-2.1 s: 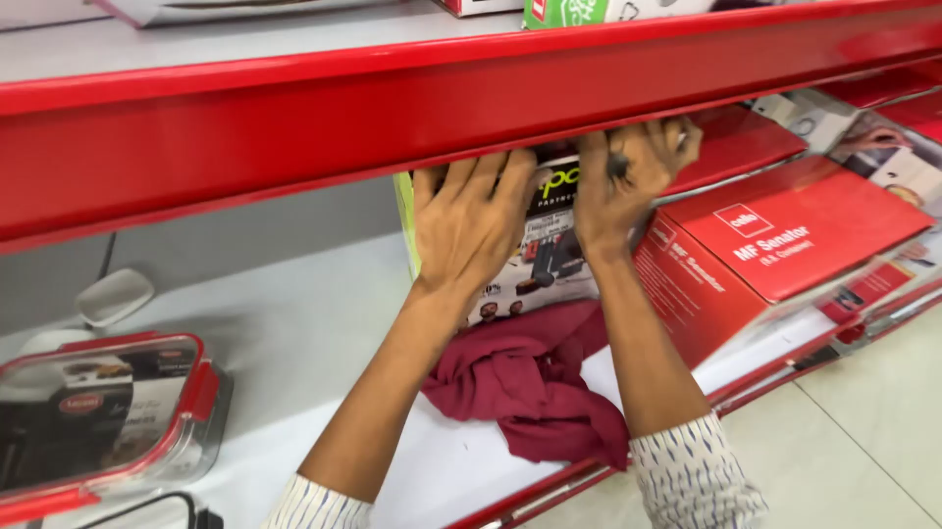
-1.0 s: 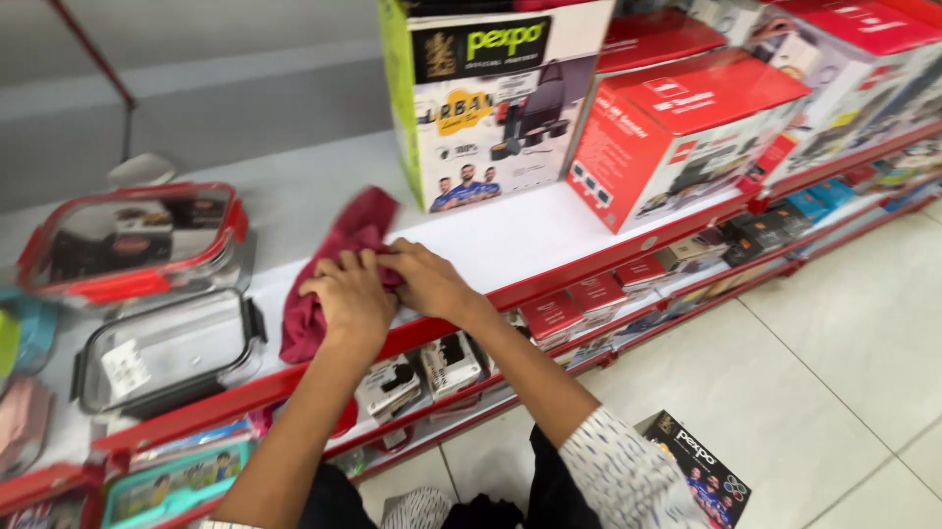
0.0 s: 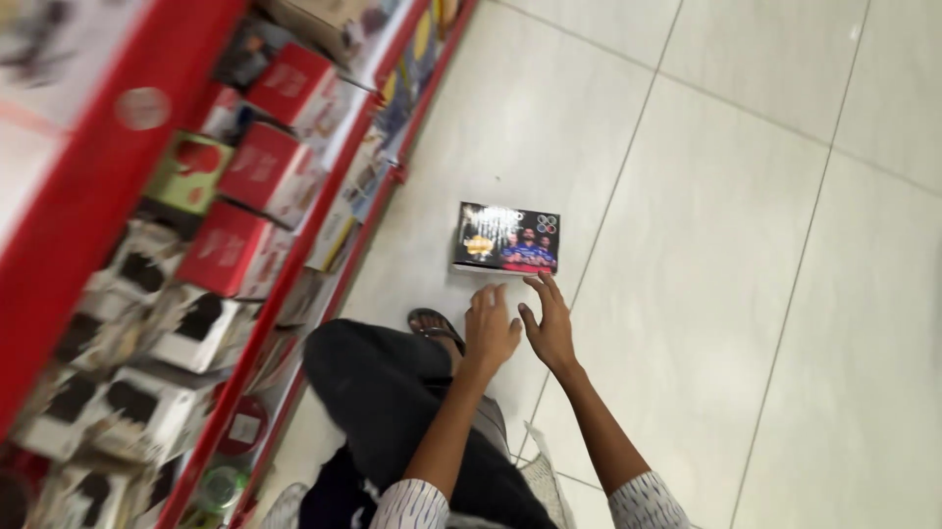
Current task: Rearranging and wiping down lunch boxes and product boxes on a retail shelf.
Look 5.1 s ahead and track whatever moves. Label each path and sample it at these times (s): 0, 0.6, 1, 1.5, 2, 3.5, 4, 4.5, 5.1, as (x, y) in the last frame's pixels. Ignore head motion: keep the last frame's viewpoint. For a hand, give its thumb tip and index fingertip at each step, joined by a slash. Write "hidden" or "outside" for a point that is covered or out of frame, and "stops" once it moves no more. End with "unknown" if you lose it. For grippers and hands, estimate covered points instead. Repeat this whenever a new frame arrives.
green and black Pexpo box: (506, 240) (512, 260) (509, 271) (518, 228) (403, 314) hidden hidden hidden hidden
left hand: (518, 321)/(503, 285) (471, 295)/(442, 275) (474, 309)/(451, 272) (468, 283)/(447, 227) (382, 466)/(264, 465) unknown
right hand: (522, 306)/(529, 279) (547, 286)/(558, 273) (545, 295)/(555, 289) (593, 291)/(583, 299) (508, 427)/(649, 302) unknown

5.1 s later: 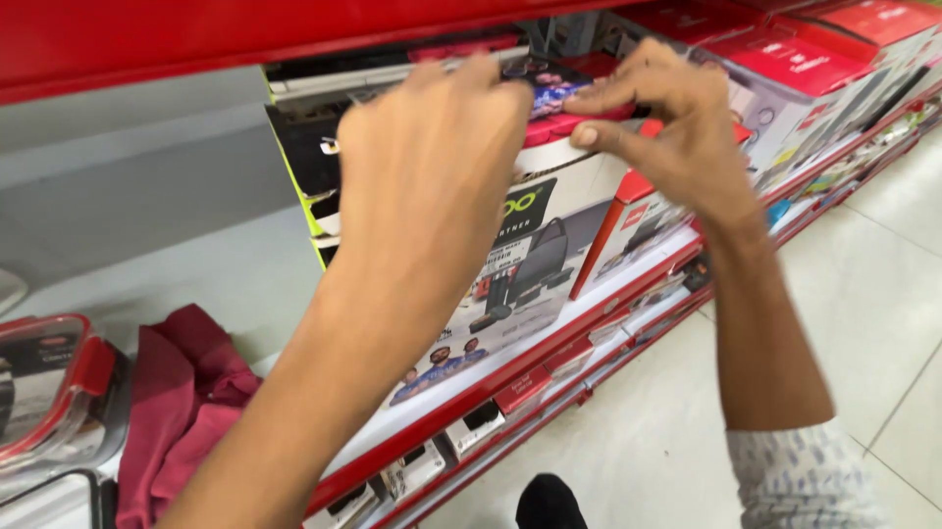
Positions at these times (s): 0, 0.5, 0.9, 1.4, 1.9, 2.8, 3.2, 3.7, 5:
green and black Pexpo box: (486, 242) (441, 251) (477, 268) (474, 242) (472, 207) (455, 231) (438, 313) stops
maroon cloth: (180, 411) (180, 411) (180, 411) (180, 411) (180, 411) (180, 411) (255, 420) (601, 95) (376, 378)
left hand: (507, 151)/(502, 117) (515, 149)/(537, 108) (534, 178)/(514, 122) (577, 166)/(540, 123) (543, 203)/(509, 176) (459, 309)/(483, 258) (312, 439)/(275, 413) (420, 235)/(396, 223) (363, 209)/(306, 136)
right hand: (576, 130)/(587, 95) (584, 173)/(569, 119) (600, 157)/(581, 125) (582, 154)/(581, 132) (590, 170)/(567, 136) (530, 234)/(556, 179) (328, 517)/(293, 439) (588, 104)/(672, 9) (366, 411)/(391, 331)

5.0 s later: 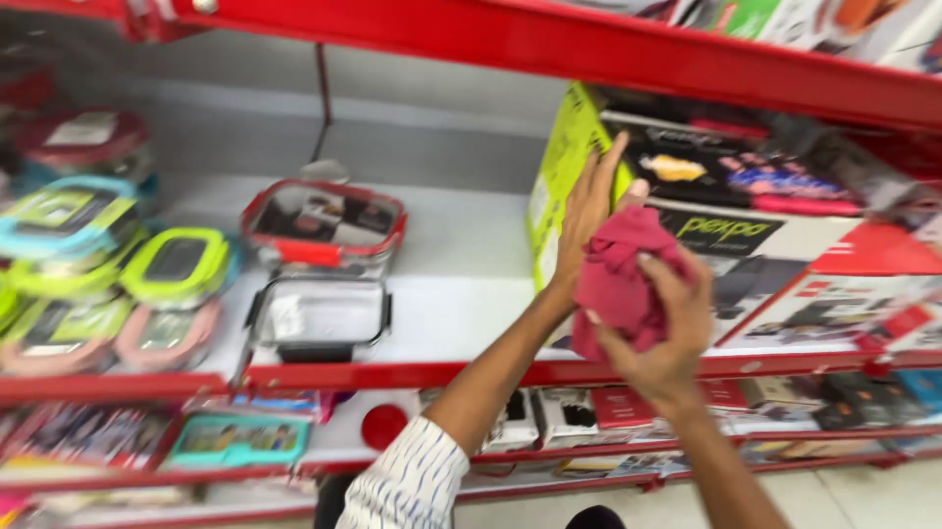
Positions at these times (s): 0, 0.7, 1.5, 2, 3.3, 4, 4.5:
maroon cloth: (626, 282) (470, 289) (445, 286) (465, 322) (476, 268) stops
left hand: (640, 189)/(615, 138) (444, 340)/(439, 332) (437, 350)/(429, 345) (469, 390)/(457, 388) (345, 246)/(366, 224) (377, 256)/(375, 249) (383, 252)/(380, 226)
right hand: (590, 311)/(647, 258) (458, 336)/(478, 261) (468, 378)/(463, 357) (491, 387)/(493, 385) (394, 207)/(398, 214) (393, 210)/(406, 219) (408, 206)/(414, 222)

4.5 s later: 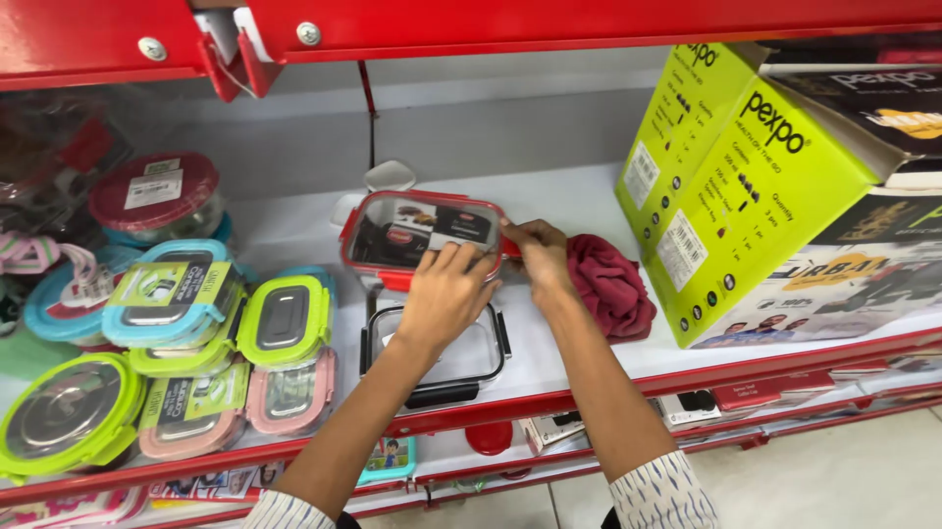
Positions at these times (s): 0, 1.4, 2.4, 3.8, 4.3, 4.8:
glass container with red-rimmed lid: (424, 238) (471, 255) (466, 244) (465, 239) (466, 235) (472, 236)
left hand: (497, 286)/(490, 258) (467, 189)/(449, 197) (386, 206)/(374, 237) (380, 219)/(401, 239) (381, 229)/(393, 220) (384, 224)/(403, 233)
right hand: (504, 222)/(511, 237) (537, 222)/(540, 214) (535, 214)/(540, 208) (552, 215)/(542, 218) (532, 215)/(534, 221) (548, 211)/(541, 213)

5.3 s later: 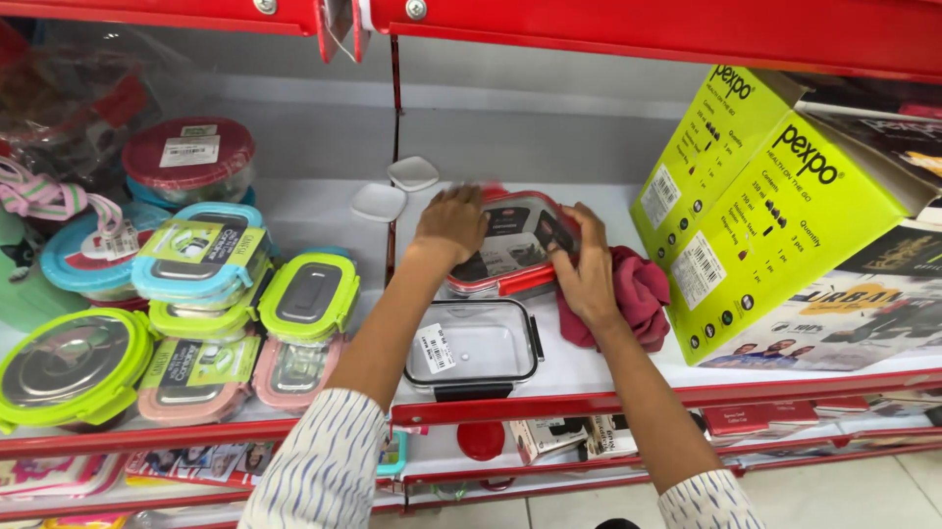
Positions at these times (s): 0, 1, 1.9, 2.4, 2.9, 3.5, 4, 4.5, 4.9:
maroon cloth: (626, 297) (607, 306) (510, 290) (500, 226) (442, 355) (443, 364) (465, 371) stops
glass container with red-rimmed lid: (508, 242) (426, 222) (385, 186) (395, 169) (391, 162) (462, 178) (535, 203) (655, 289) (667, 316)
glass container with black-rimmed lid: (469, 344) (469, 344) (378, 304) (382, 292) stops
left hand: (486, 215)/(474, 186) (423, 196)/(386, 161) (469, 279)/(438, 232) (434, 236)/(430, 192) (430, 214)/(434, 200) (429, 169)/(400, 122) (518, 187)/(491, 167) (602, 292)/(560, 248) (612, 326)/(566, 276)
right hand: (553, 244)/(568, 209) (575, 309)/(610, 265) (514, 339)/(493, 280) (499, 259)/(491, 217) (441, 399)/(437, 342) (443, 372)/(435, 350) (480, 319)/(522, 262) (657, 351)/(651, 302) (649, 380)/(657, 346)

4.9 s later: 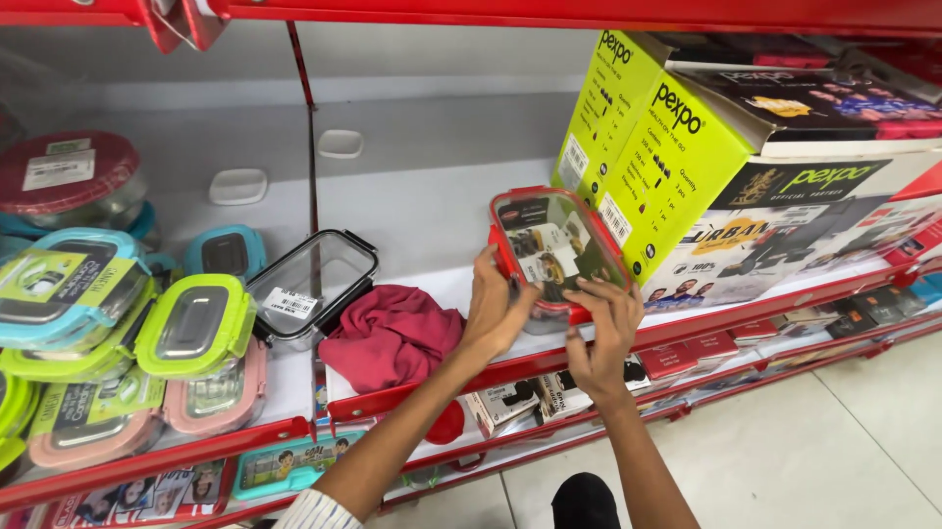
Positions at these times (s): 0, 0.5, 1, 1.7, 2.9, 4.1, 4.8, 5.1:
glass container with black-rimmed lid: (311, 284) (311, 284) (362, 234) (591, 232) hidden hidden hidden (501, 240)
left hand: (533, 283)/(488, 244) (442, 257)/(408, 217) (385, 212)/(335, 191) (550, 229)/(524, 200) (24, 255)/outside outside outside (20, 281)/outside
right hand: (569, 325)/(571, 292) (518, 325)/(527, 309) (378, 334)/(398, 272) (562, 266)/(565, 230) outside outside outside (115, 135)/(39, 87)

